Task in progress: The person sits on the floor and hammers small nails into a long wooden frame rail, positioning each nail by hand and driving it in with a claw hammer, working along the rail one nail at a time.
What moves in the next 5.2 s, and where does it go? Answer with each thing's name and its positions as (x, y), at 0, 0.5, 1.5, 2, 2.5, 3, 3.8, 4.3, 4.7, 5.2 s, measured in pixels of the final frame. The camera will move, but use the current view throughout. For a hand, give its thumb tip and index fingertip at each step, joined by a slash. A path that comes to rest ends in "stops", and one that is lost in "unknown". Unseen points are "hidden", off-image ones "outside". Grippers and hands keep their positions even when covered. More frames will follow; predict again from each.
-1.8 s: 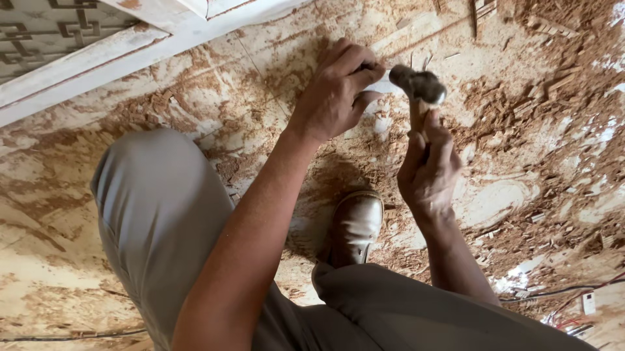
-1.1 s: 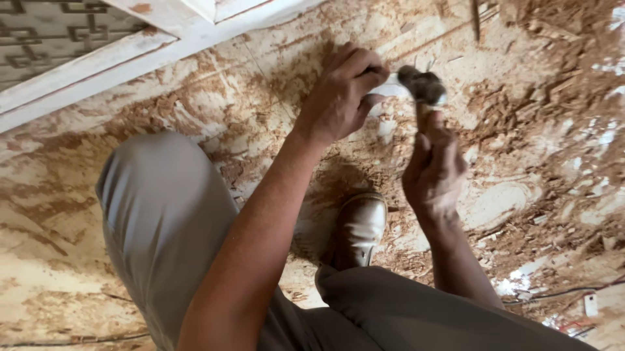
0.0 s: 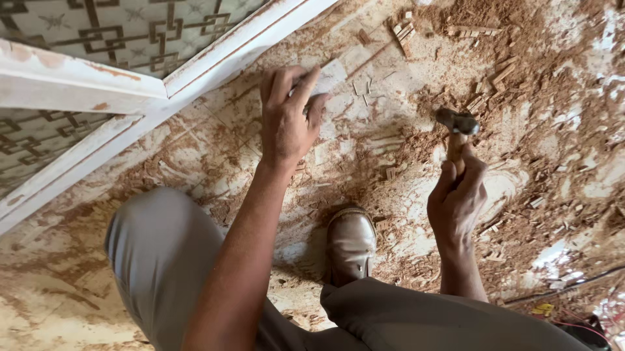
hammer with wooden handle: (457, 151) (452, 150) (441, 164) (434, 168) (437, 174) stops
small thin nail: hidden hidden hidden (343, 151) (344, 174) (336, 160) (321, 136) hidden hidden hidden
left hand: (327, 96)/(319, 72) (353, 92)/(350, 85) (326, 142)/(324, 138) (337, 153)/(334, 147) (346, 180)/(348, 186) (321, 172)/(327, 161) (319, 140)/(315, 137) (299, 87)/(300, 84) (300, 88)/(307, 84) (304, 87)/(308, 81)
right hand: (453, 159)/(459, 155) (448, 161)/(456, 161) (437, 167)/(452, 164) (412, 156)/(418, 158) (352, 184)/(348, 175) (349, 168)/(351, 169) (329, 125)/(340, 116) (332, 84)/(333, 66) (328, 84)/(334, 72) (329, 85)/(330, 66)

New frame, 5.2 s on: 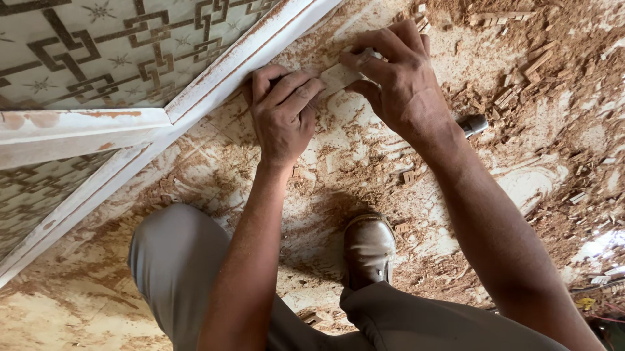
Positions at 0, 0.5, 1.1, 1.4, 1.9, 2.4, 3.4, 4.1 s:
hammer with wooden handle: (473, 126) (466, 171) (367, 130) (371, 131) (374, 128) (372, 135) (366, 129) (377, 143)
small white rectangular strip: (337, 78) (348, 72) (353, 67) (352, 68) (354, 68) (349, 78) stops
left hand: (317, 88)/(321, 82) (319, 86)/(323, 79) (328, 80)/(327, 79) (325, 81)/(327, 78) (327, 80)/(329, 82) (334, 98)/(322, 72) (336, 91)/(326, 72) (336, 91)/(327, 69)
right hand: (343, 85)/(342, 65) (449, 174)/(476, 165) (379, 144)/(370, 124) (384, 141)/(373, 119) (384, 138)/(377, 119) (383, 143)/(375, 127) (377, 138)/(373, 123) (383, 145)/(378, 128)

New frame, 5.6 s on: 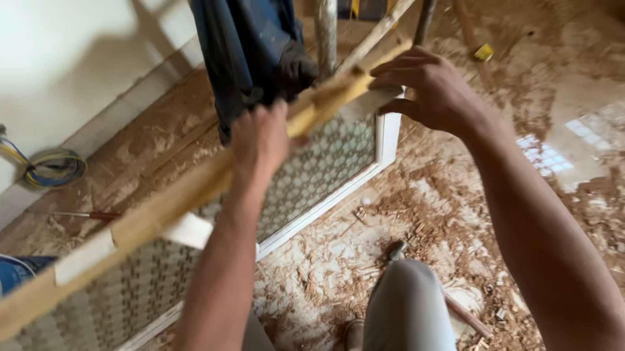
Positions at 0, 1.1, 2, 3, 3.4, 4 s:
hammer with wooden handle: (451, 302) (451, 302) (451, 302) (554, 248) (485, 231) (492, 226)
small white rectangular strip: (373, 101) (398, 193) (414, 190) (409, 176) (416, 178) (419, 176)
left hand: (304, 135)/(281, 125) (366, 236)/(336, 206) (409, 211)/(402, 191) (406, 193)/(398, 172) (414, 193)/(401, 176) (414, 196)/(403, 176)
right hand: (378, 107)/(370, 82) (408, 197)/(405, 177) (440, 201)/(450, 171) (548, 300)/(559, 264) (499, 281)/(500, 231) (492, 275)/(499, 228)

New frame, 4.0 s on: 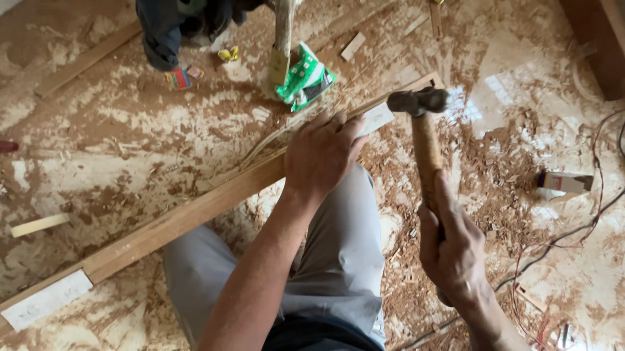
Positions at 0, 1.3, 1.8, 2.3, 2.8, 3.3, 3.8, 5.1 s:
hammer with wooden handle: (428, 166) (414, 167) (412, 170) (436, 163) (420, 164) (417, 175) (397, 178) (411, 181)
small white rectangular strip: (372, 118) (373, 117) (376, 120) (378, 117) (376, 120) (364, 112) (358, 122) (362, 123)
left hand: (366, 137)/(358, 117) (367, 132)/(358, 121) (369, 132)/(362, 120) (368, 137)/(357, 119) (367, 131)/(363, 116) (342, 135)/(333, 113) (350, 134)/(340, 126) (350, 141)/(331, 94)
right hand: (421, 205)/(433, 167) (420, 203)/(425, 166) (426, 205)/(433, 166) (430, 204)/(446, 167) (420, 205)/(426, 169) (416, 211)/(426, 176) (404, 215)/(412, 180) (404, 219)/(417, 185)

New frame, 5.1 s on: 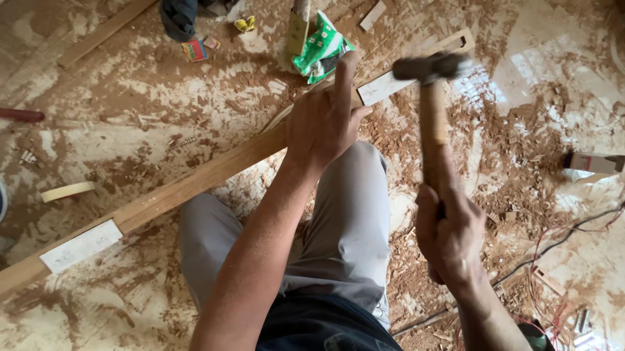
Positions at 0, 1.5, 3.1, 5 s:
hammer with wooden handle: (434, 138) (443, 124) (461, 165) (545, 281)
left hand: (369, 106)/(352, 53) (367, 102)/(350, 66) (355, 92)/(366, 74) (365, 86)/(357, 59)
right hand: (423, 183)/(438, 147) (430, 173)/(434, 135) (433, 169)/(440, 149) (510, 315)/(522, 322)

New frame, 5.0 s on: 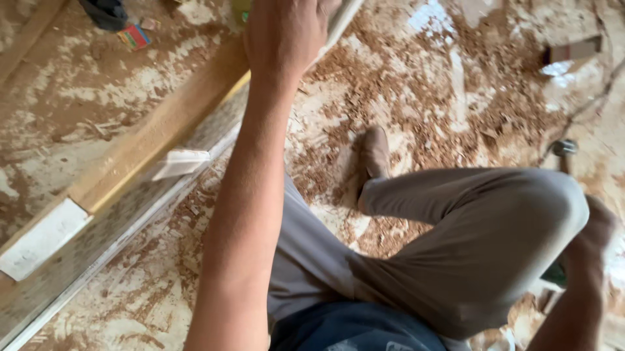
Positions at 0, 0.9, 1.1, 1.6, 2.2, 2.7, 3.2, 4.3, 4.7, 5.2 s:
hammer with wooden handle: (566, 171) (392, 99) stops
left hand: (329, 2)/outside (310, 27)/outside (303, 37)/outside (314, 23)/outside (322, 3)/outside (339, 21)/(329, 19) (325, 33)/(315, 8) (298, 20)/(299, 2) (283, 18)/(282, 2) unknown
right hand: (539, 218)/(551, 222) (331, 132)/(331, 130) (303, 122)/(299, 111) (291, 132)/(291, 130) (353, 148)/(354, 143) (437, 138)/(439, 134) (385, 39)/(381, 31) (319, 12)/outside (266, 0)/outside (345, 42)/(357, 14)

